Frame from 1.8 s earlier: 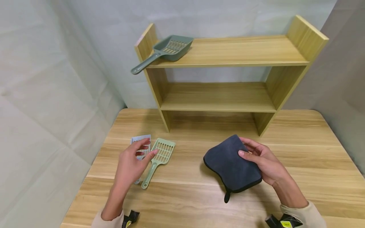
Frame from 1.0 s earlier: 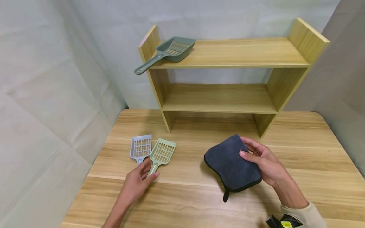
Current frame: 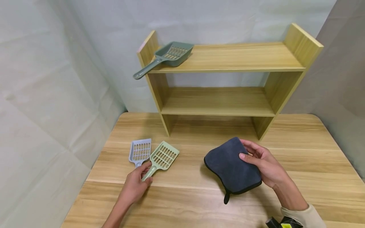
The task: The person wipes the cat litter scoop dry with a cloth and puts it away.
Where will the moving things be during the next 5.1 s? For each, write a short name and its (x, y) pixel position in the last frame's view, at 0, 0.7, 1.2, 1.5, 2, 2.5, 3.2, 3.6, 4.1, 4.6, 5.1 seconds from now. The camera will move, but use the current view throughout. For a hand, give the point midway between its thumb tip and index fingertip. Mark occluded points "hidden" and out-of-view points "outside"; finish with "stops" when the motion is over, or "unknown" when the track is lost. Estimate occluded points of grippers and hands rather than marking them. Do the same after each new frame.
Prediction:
light green litter scoop: (161, 159) (176, 149) (198, 151) (207, 155) (208, 155) (208, 155) (209, 158) (209, 155) (209, 152) (210, 155) (209, 157)
dark blue-gray cloth: (233, 167) (234, 171) (236, 179) (237, 180) (235, 173) (236, 172) (228, 173) (228, 170) (236, 166) (233, 169) (227, 172)
left hand: (145, 172) (159, 157) (181, 156) (193, 159) (195, 158) (194, 158) (202, 160) (200, 158) (195, 156) (199, 158) (201, 161)
right hand: (232, 149) (232, 149) (226, 153) (223, 155) (224, 150) (223, 149) (212, 151) (216, 149) (225, 145) (220, 149) (213, 152)

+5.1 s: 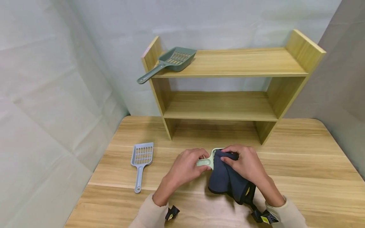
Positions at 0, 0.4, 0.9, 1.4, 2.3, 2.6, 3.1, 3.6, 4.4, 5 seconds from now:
light green litter scoop: (211, 161) (212, 157) (212, 158) (210, 161) (211, 158) (209, 160) (211, 156) (205, 150) (206, 150) (210, 151)
dark blue-gray cloth: (230, 177) (234, 174) (233, 176) (229, 179) (232, 177) (228, 179) (233, 175) (238, 168) (243, 162) (239, 166)
left hand: (204, 165) (199, 162) (199, 162) (202, 165) (199, 162) (202, 165) (196, 160) (189, 154) (187, 154) (192, 155)
right hand: (215, 156) (222, 153) (219, 156) (213, 159) (217, 157) (213, 160) (221, 155) (229, 147) (236, 140) (230, 140)

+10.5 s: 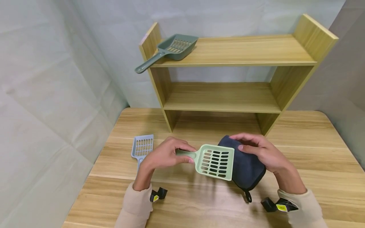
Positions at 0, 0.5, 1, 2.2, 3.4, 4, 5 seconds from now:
light green litter scoop: (209, 160) (211, 162) (209, 159) (201, 139) (202, 129) stops
dark blue-gray cloth: (244, 165) (244, 167) (242, 165) (233, 163) (225, 161) (216, 165) (216, 165)
left hand: (190, 160) (191, 162) (189, 159) (183, 143) (184, 135) stops
right hand: (227, 144) (225, 145) (226, 143) (227, 141) (225, 139) (218, 145) (217, 145)

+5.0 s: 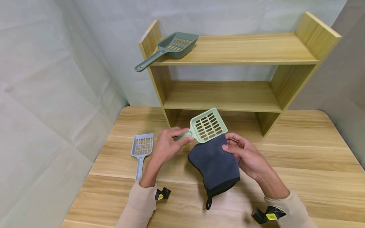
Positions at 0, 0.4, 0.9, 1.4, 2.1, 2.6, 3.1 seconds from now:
light green litter scoop: (204, 127) (206, 128) (205, 128) (203, 129) (196, 124) (189, 116) (193, 95)
dark blue-gray cloth: (216, 164) (210, 169) (211, 174) (218, 175) (226, 169) (233, 169) (234, 170)
left hand: (186, 135) (188, 135) (187, 135) (186, 135) (177, 134) (167, 129) (167, 110)
right hand: (217, 144) (209, 150) (207, 155) (210, 151) (218, 146) (226, 146) (228, 148)

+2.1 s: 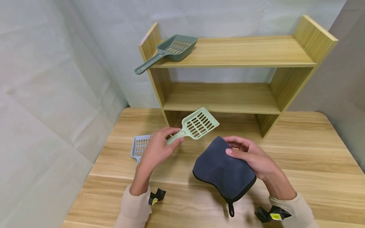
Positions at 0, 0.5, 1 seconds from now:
light green litter scoop: (196, 125) (189, 118) (192, 97)
dark blue-gray cloth: (225, 170) (231, 170) (233, 171)
left hand: (176, 135) (167, 130) (166, 111)
right hand: (217, 147) (225, 148) (227, 149)

